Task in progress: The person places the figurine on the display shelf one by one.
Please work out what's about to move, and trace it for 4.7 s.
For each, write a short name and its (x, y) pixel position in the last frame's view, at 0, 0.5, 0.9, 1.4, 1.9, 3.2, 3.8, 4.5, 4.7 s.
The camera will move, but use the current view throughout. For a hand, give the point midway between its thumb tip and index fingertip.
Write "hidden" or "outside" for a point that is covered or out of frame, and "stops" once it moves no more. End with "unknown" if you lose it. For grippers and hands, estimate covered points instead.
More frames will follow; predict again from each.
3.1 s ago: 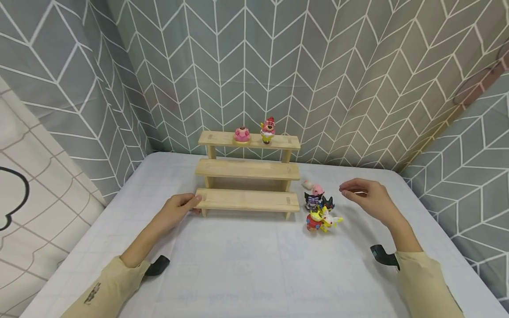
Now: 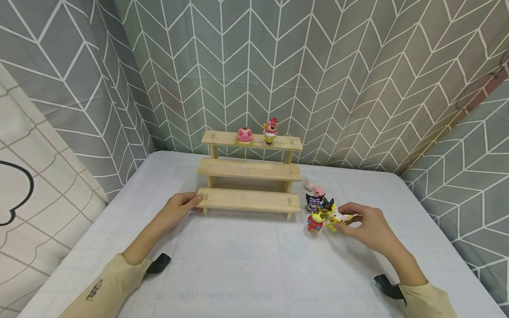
yellow Pikachu figurine with white hood: (336, 218) (341, 215) (344, 209) (343, 204) (334, 199) (302, 183) (300, 179) (300, 167) (303, 162)
right hand: (337, 221) (341, 217) (343, 212) (343, 206) (333, 201) (301, 185) (299, 179) (300, 168) (302, 163)

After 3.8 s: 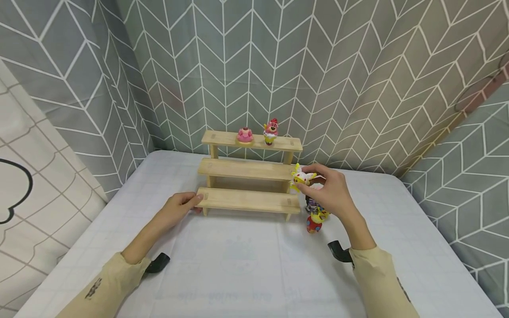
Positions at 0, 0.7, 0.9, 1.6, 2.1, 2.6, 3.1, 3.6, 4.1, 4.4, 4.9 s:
yellow Pikachu figurine with white hood: (300, 179) (300, 168) (303, 163) (306, 157) (307, 150) (305, 144) (304, 140) (300, 138) (295, 137) (296, 136) (303, 132)
right hand: (299, 180) (300, 168) (302, 164) (306, 156) (307, 149) (307, 143) (306, 139) (301, 137) (298, 135) (299, 132) (304, 135)

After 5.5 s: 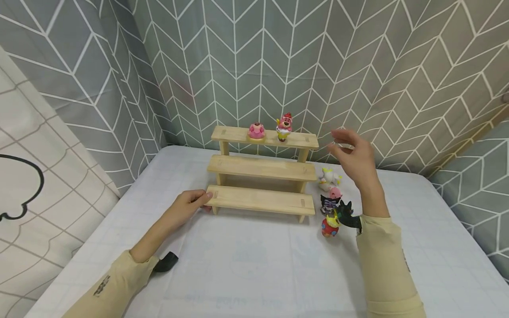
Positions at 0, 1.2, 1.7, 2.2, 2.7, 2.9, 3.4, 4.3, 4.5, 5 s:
yellow Pikachu figurine with white hood: (329, 177) (329, 177) (329, 177) (331, 176) (331, 176) (332, 176) (333, 175) (337, 156) (339, 150) (341, 143)
right hand: (331, 138) (348, 164) (341, 173) (335, 178) (335, 179) (335, 179) (338, 177) (342, 159) (343, 155) (343, 147)

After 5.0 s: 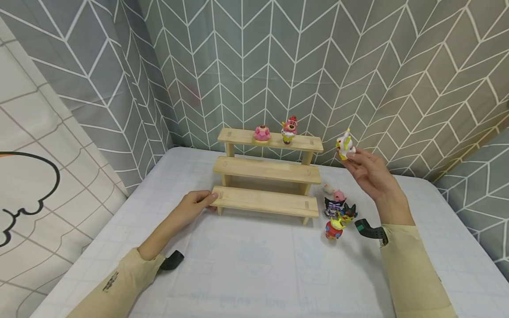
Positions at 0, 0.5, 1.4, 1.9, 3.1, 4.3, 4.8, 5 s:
yellow Pikachu figurine with white hood: (345, 146) (346, 144) (356, 156) (349, 152) (336, 148) (319, 136) stops
right hand: (348, 150) (346, 147) (343, 148) (341, 150) (333, 146) (319, 133) stops

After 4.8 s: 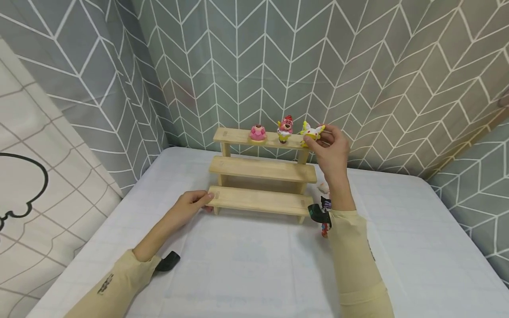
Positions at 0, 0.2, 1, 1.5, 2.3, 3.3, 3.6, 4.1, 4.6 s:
right hand: (312, 131) (313, 131) (326, 128) (344, 135) (387, 155) (426, 173) (424, 176) (375, 191) (352, 207)

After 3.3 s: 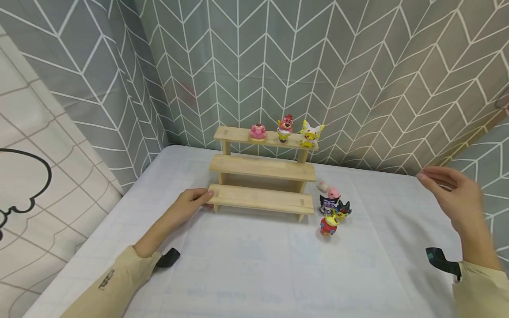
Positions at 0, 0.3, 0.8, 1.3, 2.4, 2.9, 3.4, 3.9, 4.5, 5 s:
yellow Pikachu figurine with black hood: (342, 210) (342, 210) (342, 210) (342, 210) (348, 206) (352, 204) (355, 198) (354, 194) (352, 189) (337, 186)
right hand: (423, 173) (422, 176) (373, 190) (350, 206) (348, 210) (353, 207) (356, 201) (356, 198) (352, 192) (337, 188)

